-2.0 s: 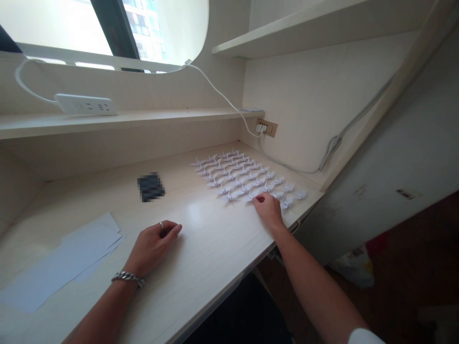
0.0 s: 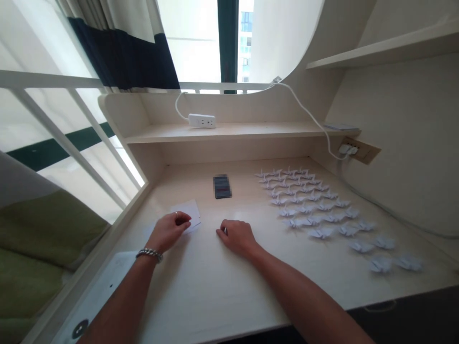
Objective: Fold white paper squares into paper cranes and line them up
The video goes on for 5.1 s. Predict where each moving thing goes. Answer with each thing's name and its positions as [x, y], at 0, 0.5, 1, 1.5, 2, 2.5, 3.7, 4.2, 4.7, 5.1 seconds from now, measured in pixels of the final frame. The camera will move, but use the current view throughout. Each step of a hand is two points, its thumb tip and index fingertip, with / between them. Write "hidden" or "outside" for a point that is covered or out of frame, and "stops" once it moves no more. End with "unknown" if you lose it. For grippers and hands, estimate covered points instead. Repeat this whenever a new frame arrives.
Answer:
white paper square: [185, 216] [185, 216] [185, 216] [180, 222] [181, 221] [180, 221] [230, 261] [236, 261] stops
left hand: [191, 223]/[190, 222] [169, 232]/[160, 223] [176, 229]/[171, 219] [174, 223]/[173, 218] [171, 220]/[177, 214] [173, 214]/[175, 215] [207, 267]/[221, 246] [220, 270]/[229, 270] [221, 273]/[229, 274] [217, 269]/[226, 260]
right hand: [219, 230]/[222, 233] [222, 231]/[223, 235] [223, 231]/[224, 236] [222, 231]/[223, 236] [223, 232]/[224, 236] [222, 230]/[223, 235] [246, 246]/[247, 254] [251, 248]/[250, 252] stops

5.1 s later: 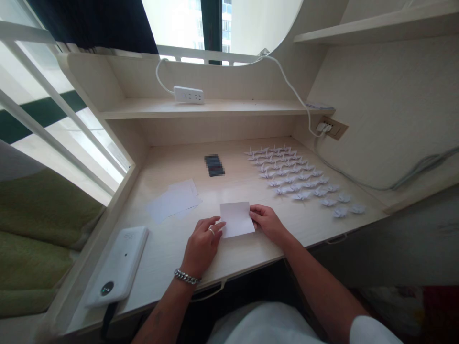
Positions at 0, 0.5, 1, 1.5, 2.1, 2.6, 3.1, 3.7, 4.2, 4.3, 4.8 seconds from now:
white paper square: [237, 219] [234, 222] [236, 224] [242, 226] [241, 227] [240, 222] stops
left hand: [219, 230]/[226, 223] [220, 232]/[227, 229] [229, 236]/[233, 235] [229, 236]/[234, 233] [231, 240]/[236, 236] [233, 230]/[234, 231] [229, 221]/[226, 220] [227, 222]/[222, 217] stops
right hand: [247, 214]/[244, 213] [247, 213]/[242, 212] [247, 219]/[245, 209] [253, 241]/[247, 222] [257, 233]/[247, 231] [251, 224]/[249, 226] [246, 219]/[247, 213] [247, 217]/[252, 217] stops

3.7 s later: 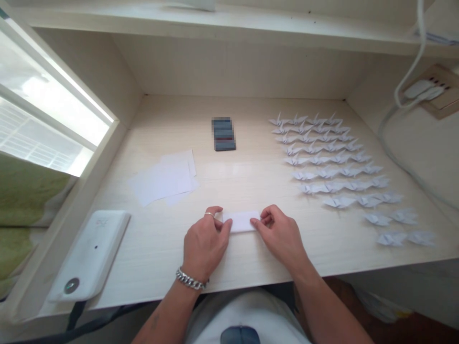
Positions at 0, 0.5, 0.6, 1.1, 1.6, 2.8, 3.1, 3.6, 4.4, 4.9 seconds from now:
left hand: [227, 220]/[221, 211] [225, 220]/[221, 214] [225, 220]/[221, 214] [226, 219]/[220, 213] [226, 220]/[221, 214] [226, 219]/[222, 224] [226, 219]/[222, 224] [226, 219]/[221, 223] [227, 219]/[227, 218] [232, 219]/[226, 217]
right hand: [254, 219]/[261, 220] [255, 218]/[262, 221] [254, 218]/[262, 221] [255, 217]/[262, 220] [255, 218]/[262, 221] [255, 217]/[262, 220] [255, 217]/[262, 220] [255, 218]/[263, 221] [255, 219]/[258, 221] [250, 230]/[243, 218]

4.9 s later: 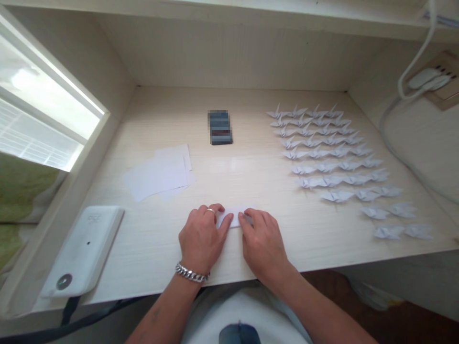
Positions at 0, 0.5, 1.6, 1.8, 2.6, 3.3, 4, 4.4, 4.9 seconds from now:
white paper square: [234, 217] [234, 216] [230, 219] [230, 219] [237, 217] [251, 210] [252, 210] [254, 206] [241, 196]
left hand: [228, 214]/[222, 211] [228, 214]/[223, 215] [217, 232]/[222, 219] [227, 250]/[238, 229] [228, 259]/[231, 234] [230, 227]/[228, 210] [241, 219]/[241, 209] [243, 212]/[243, 213] [244, 177]/[242, 184]
right hand: [246, 224]/[239, 213] [233, 237]/[237, 213] [233, 244]/[236, 215] [235, 242]/[235, 216] [232, 261]/[233, 228] [258, 241]/[253, 220] [266, 231]/[263, 213] [263, 209]/[264, 191] [247, 178]/[245, 176]

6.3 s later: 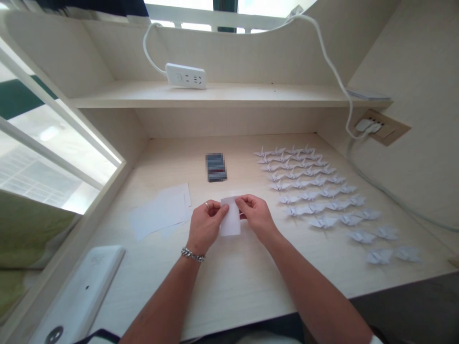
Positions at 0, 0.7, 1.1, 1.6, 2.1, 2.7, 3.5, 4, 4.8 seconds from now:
white paper square: [230, 217] [219, 209] [222, 192] [222, 184] [222, 180] [220, 181] [210, 175] [220, 190] [216, 171]
left hand: [231, 206]/[226, 212] [220, 196]/[215, 200] [222, 182]/[217, 185] [216, 174]/[213, 177] [214, 172]/[213, 175] [218, 173]/[218, 176] [201, 168]/[200, 169] [218, 181]/[220, 185] [203, 163]/[202, 168]
right hand: [234, 199]/[234, 204] [216, 195]/[216, 200] [226, 180]/[225, 185] [232, 172]/[233, 179] [234, 168]/[233, 170] [220, 172]/[217, 175] [241, 166]/[242, 170] [224, 175]/[224, 182] [239, 152]/[237, 159]

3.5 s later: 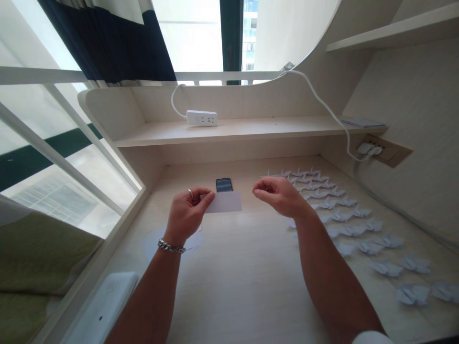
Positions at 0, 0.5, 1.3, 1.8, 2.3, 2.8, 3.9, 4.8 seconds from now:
white paper square: [224, 202] [233, 215] [229, 197] [233, 195] [235, 193] [234, 199] [233, 191] [227, 204]
left hand: [217, 195]/[215, 196] [232, 206]/[233, 210] [219, 191]/[217, 195] [214, 189]/[214, 194] [224, 192]/[220, 192] [222, 191]/[221, 194] [215, 188]/[217, 191] [227, 199]/[224, 197]
right hand: [252, 192]/[252, 196] [237, 201]/[237, 207] [249, 180]/[248, 186] [243, 190]/[245, 192] [253, 180]/[249, 183] [245, 204]/[247, 199] [253, 182]/[251, 181] [238, 203]/[235, 192]

